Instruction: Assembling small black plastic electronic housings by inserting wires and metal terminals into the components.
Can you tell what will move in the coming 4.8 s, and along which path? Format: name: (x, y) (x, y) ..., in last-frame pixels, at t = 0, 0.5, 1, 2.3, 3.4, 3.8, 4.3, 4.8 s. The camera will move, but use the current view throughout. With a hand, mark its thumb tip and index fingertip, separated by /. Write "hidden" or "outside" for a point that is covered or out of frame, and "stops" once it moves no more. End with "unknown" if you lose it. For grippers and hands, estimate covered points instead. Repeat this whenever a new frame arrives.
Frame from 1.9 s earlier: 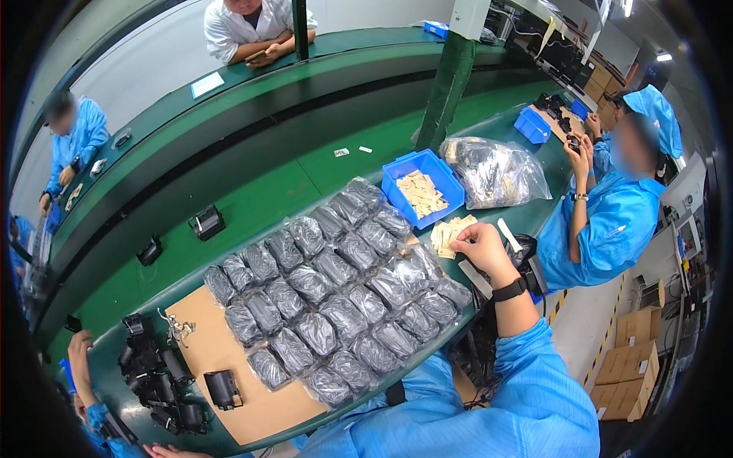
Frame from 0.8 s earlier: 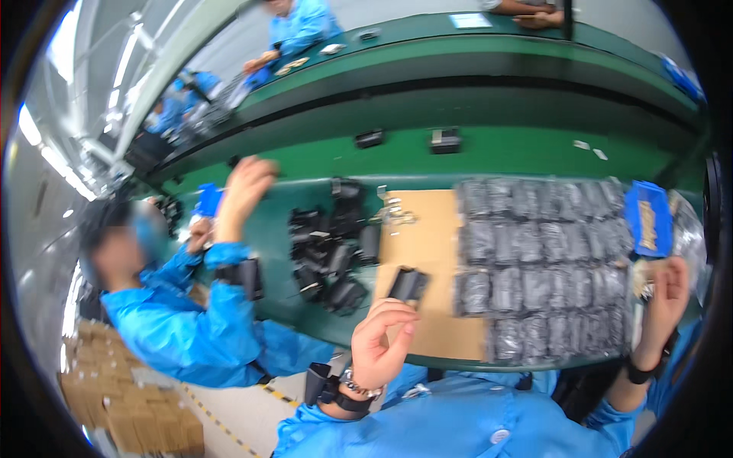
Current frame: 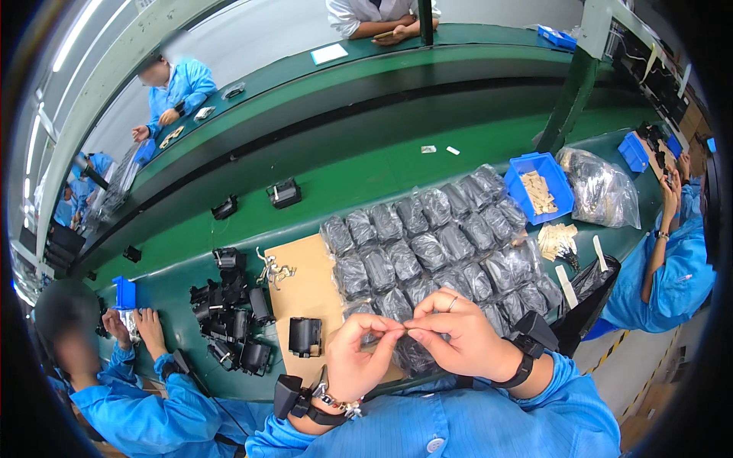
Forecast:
black plastic housing: (305, 335) (305, 335) (305, 335) (340, 315) (350, 319) stops
small amber flex strip: (405, 329) (357, 321) (360, 355) (363, 332) (363, 327) (366, 325) (366, 325) hidden
left hand: (395, 333)/(386, 328) (355, 335)/(350, 325) (359, 363)/(353, 372) (331, 345)/(315, 305) (349, 348)/(325, 305) (349, 350)/(326, 306) (350, 351)/(325, 307) (348, 346)/(330, 303)
right hand: (417, 332)/(412, 325) (524, 209)/(524, 194) (368, 351)/(362, 354) (360, 338)/(355, 336) (367, 330)/(373, 325) (370, 330)/(373, 329) (370, 331)/(373, 329) (373, 325)/(388, 282)

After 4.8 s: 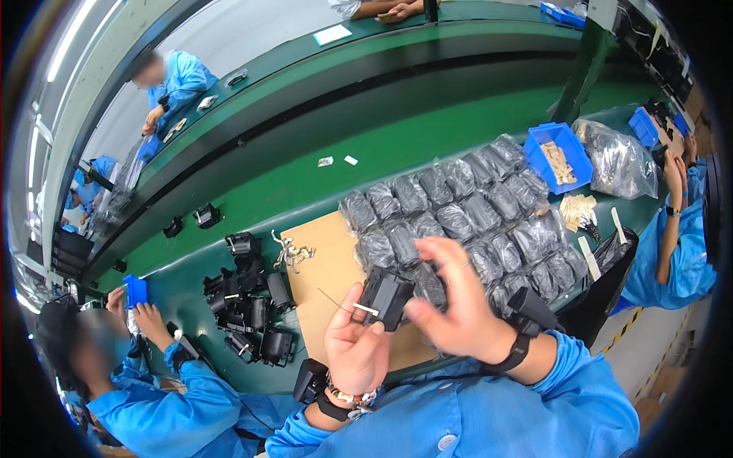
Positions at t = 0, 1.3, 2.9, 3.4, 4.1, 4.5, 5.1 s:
black plastic housing: (385, 298) (376, 288) (386, 307) (401, 295) (412, 282) (404, 299) (399, 289)
left hand: (380, 327)/(358, 282) (361, 301)/(334, 277) (390, 331)/(384, 304) (398, 317)/(382, 290) (396, 293)/(378, 285) (385, 311)/(367, 305) (384, 306)/(366, 298)
right hand: (407, 302)/(420, 254) (398, 322)/(401, 283) (398, 331)/(402, 327) (445, 316)/(452, 312) (512, 226)/(503, 213) (520, 157)/(514, 151) (561, 134)/(560, 128)

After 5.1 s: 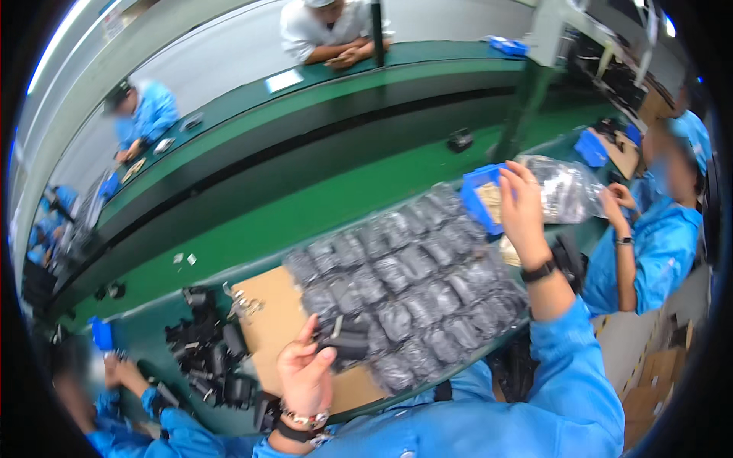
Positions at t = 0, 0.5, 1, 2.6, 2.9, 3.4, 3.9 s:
black plastic housing: (344, 338) (345, 343) (346, 352) (348, 358) (348, 357) (303, 359) (322, 370)
left hand: (332, 353)/(314, 347) (342, 362)/(309, 329) (345, 367)/(328, 336) (334, 377)/(321, 356) (337, 378)/(321, 355) (301, 368)/(292, 348) (308, 363)/(300, 343)
right hand: (501, 179)/(501, 172) (353, 359)/(339, 316) (353, 356)/(338, 324) (344, 372)/(327, 345) (343, 370)/(327, 346) (314, 333)/(305, 308) (270, 298)/(271, 289)

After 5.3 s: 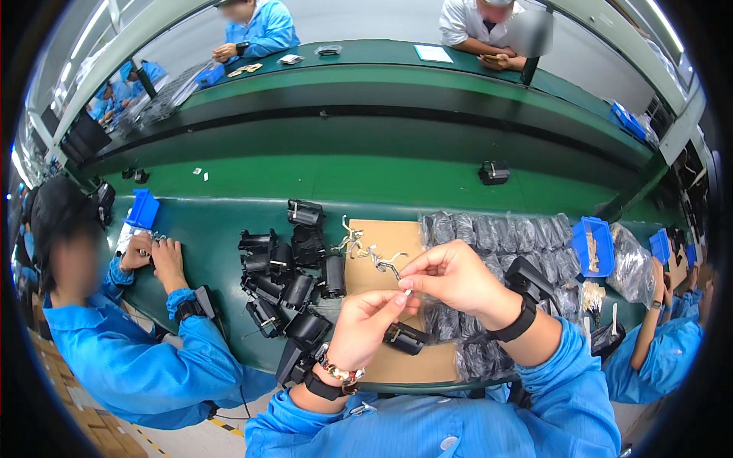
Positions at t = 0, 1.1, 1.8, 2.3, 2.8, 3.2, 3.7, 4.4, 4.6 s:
black plastic housing: (405, 338) (405, 338) (405, 338) (405, 338) (405, 338) (391, 333) (400, 332) (412, 328) (413, 328)
thin wire strip with metal terminal: (404, 289) (447, 341) (451, 333) (448, 331) (453, 311) (467, 316) (448, 332) (443, 327) (441, 327)
left hand: (403, 301)/(412, 293) (442, 340)/(453, 336) (439, 324)/(447, 315) (430, 335)/(446, 320) (413, 360)/(378, 306) (354, 337)/(395, 313) (352, 328)/(401, 312) (373, 328)/(415, 319) (377, 330)/(415, 319)
right hand: (404, 282)/(398, 278) (460, 343)/(461, 338) (605, 250)/(603, 247) (459, 333)/(457, 327) (461, 309)/(457, 308) (477, 315)/(475, 312) (462, 336)/(462, 331) (459, 337)/(457, 326) (460, 337)/(453, 326)

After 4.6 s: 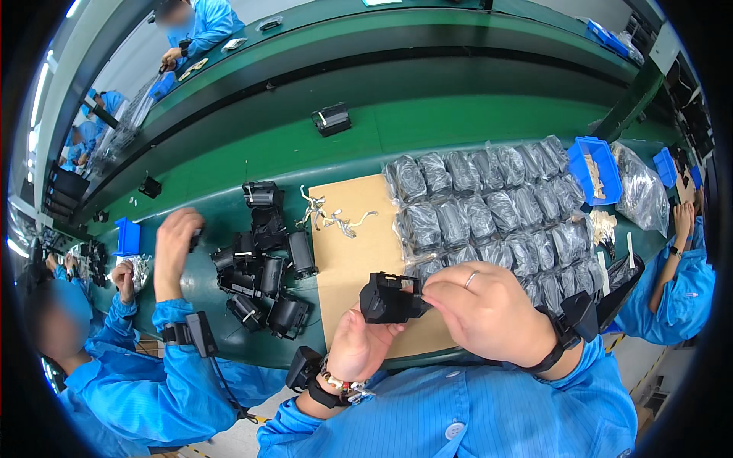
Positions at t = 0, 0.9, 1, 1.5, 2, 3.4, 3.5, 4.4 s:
black plastic housing: (391, 299) (391, 294) (392, 294) (396, 294) (394, 294) (402, 308) (401, 310) (412, 352)
left hand: (348, 309)/(396, 286) (345, 300)/(393, 278) (345, 301)/(392, 278) (357, 300)/(394, 284) (364, 303)/(391, 288) (402, 316)/(396, 293) (397, 317)/(395, 298) (410, 357)/(415, 352)
right hand: (444, 306)/(433, 294) (432, 297)/(426, 293) (431, 299)/(424, 294) (439, 289)/(433, 286) (437, 287)/(433, 286) (418, 312)/(414, 302) (420, 313)/(415, 305) (433, 354)/(433, 351)

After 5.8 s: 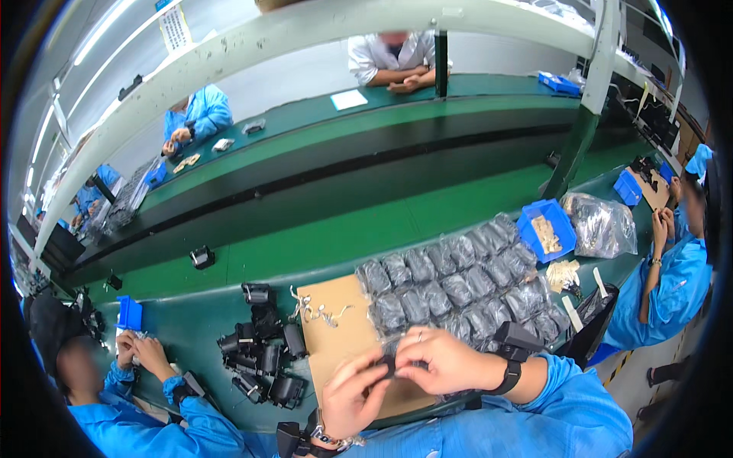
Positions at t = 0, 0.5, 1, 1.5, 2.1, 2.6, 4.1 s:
black plastic housing: (391, 357) (367, 364) (366, 368) (372, 371) (377, 373) (365, 367) (227, 267)
left hand: (387, 380)/(387, 368) (385, 380)/(350, 347) (381, 380)/(356, 356) (387, 386)/(372, 353) (369, 380)/(377, 358) (353, 371)/(362, 352) (228, 280)/(193, 254)
right hand: (400, 374)/(402, 369) (386, 372)/(376, 358) (381, 378)/(378, 373) (392, 372)/(387, 370) (400, 377)/(393, 371) (396, 383)/(374, 369) (379, 347)/(372, 310)

